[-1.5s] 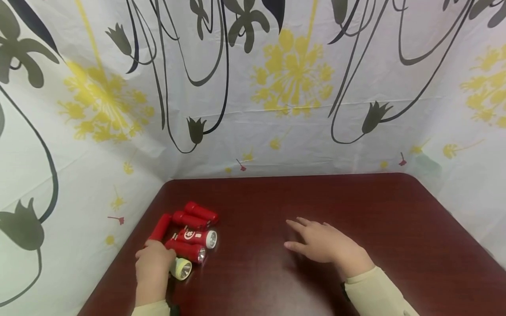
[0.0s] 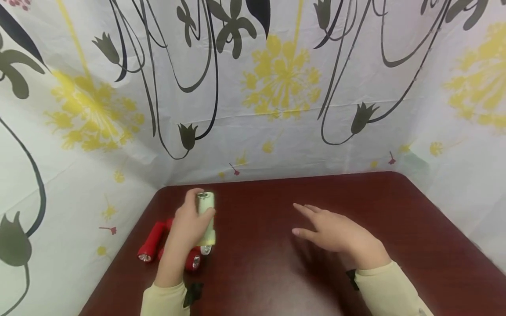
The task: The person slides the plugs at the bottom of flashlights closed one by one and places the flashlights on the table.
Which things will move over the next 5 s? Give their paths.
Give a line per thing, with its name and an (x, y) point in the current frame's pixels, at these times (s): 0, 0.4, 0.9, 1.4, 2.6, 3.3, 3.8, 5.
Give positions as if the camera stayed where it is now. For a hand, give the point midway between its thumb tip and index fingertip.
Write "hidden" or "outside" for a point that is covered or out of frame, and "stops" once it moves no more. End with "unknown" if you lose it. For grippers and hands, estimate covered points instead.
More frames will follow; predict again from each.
pale green flashlight: (206, 219) (236, 221) (248, 236) (253, 234) (254, 232) (249, 230) (248, 228) (237, 220)
left hand: (211, 200) (243, 196) (261, 211) (267, 216) (270, 219) (266, 220) (263, 218) (247, 205)
right hand: (297, 218) (304, 218) (295, 226) (284, 222) (278, 230) (277, 232) (280, 227) (313, 218)

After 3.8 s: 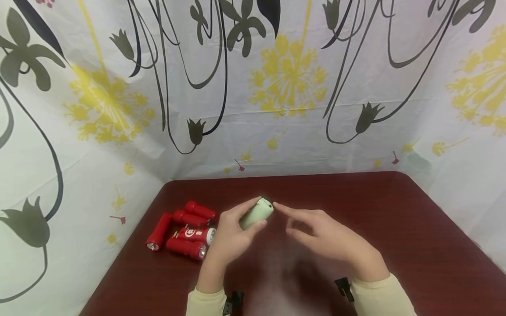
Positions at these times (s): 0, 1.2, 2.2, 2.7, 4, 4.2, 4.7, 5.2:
pale green flashlight: (255, 218) (243, 212) (238, 192) (237, 199) stops
left hand: (268, 210) (253, 198) (243, 184) (244, 192) (255, 188) (263, 203) (264, 219) (258, 219)
right hand: (285, 219) (316, 212) (318, 219) (319, 221) (325, 216) (328, 216) (323, 223) (319, 222)

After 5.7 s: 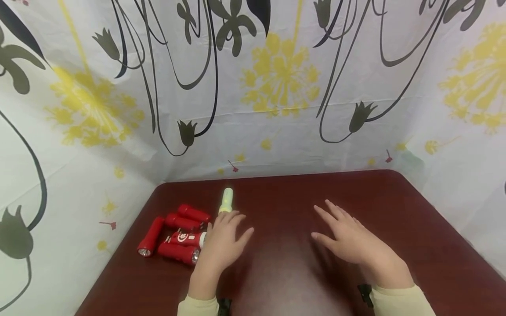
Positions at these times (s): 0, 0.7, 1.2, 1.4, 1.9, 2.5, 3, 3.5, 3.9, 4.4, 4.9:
plain red flashlight: (178, 253) (178, 253) (178, 253) (178, 253) (180, 255) (173, 246) (176, 229) (196, 224) (213, 217) (239, 220) (245, 227)
left hand: (253, 225) (250, 225) (216, 224) (194, 229) (173, 243) (169, 228) (177, 212) (211, 202) (237, 202) (265, 215) (271, 221)
right hand: (316, 223) (317, 222) (294, 222) (282, 230) (283, 235) (286, 235) (289, 231) (292, 220) (290, 219) (284, 229) (284, 238)

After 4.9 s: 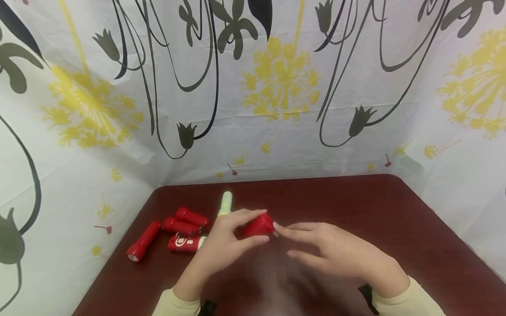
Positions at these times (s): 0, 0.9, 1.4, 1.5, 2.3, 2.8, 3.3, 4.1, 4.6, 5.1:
plain red flashlight: (255, 230) (263, 234) (262, 235) (262, 234) (241, 242) (240, 243) (248, 232) (250, 205) stops
left hand: (273, 225) (280, 230) (278, 228) (276, 227) (255, 221) (254, 224) (262, 213) (261, 193) stops
right hand: (286, 242) (287, 239) (287, 236) (289, 235) (314, 232) (315, 234) (313, 237) (311, 246) unknown

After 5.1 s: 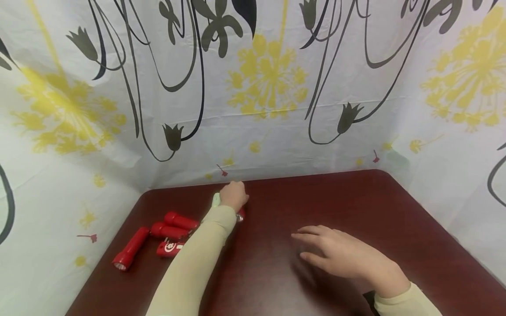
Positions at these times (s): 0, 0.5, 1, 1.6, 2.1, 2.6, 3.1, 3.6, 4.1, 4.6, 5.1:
left hand: (249, 195) (249, 193) (248, 201) (237, 228) (236, 230) (235, 232) (235, 233) (220, 232) (173, 246) (177, 250) (175, 252)

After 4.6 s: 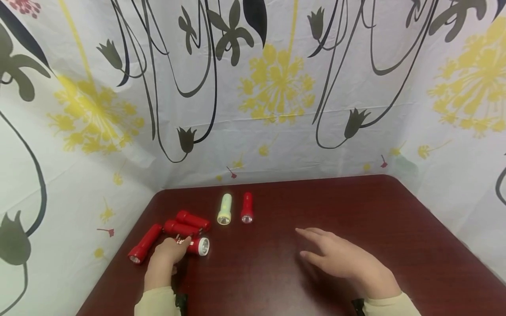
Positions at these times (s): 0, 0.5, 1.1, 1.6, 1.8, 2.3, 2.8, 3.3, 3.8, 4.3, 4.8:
red flashlight with white rim and logo: (190, 246) (189, 249) (174, 245) (189, 223) (197, 219) (225, 222) (246, 231) (254, 236) (257, 240) stops
left hand: (188, 246) (186, 248) (175, 227) (200, 203) (209, 205) (235, 215) (258, 226) (266, 233) (268, 236) (271, 236) (274, 236)

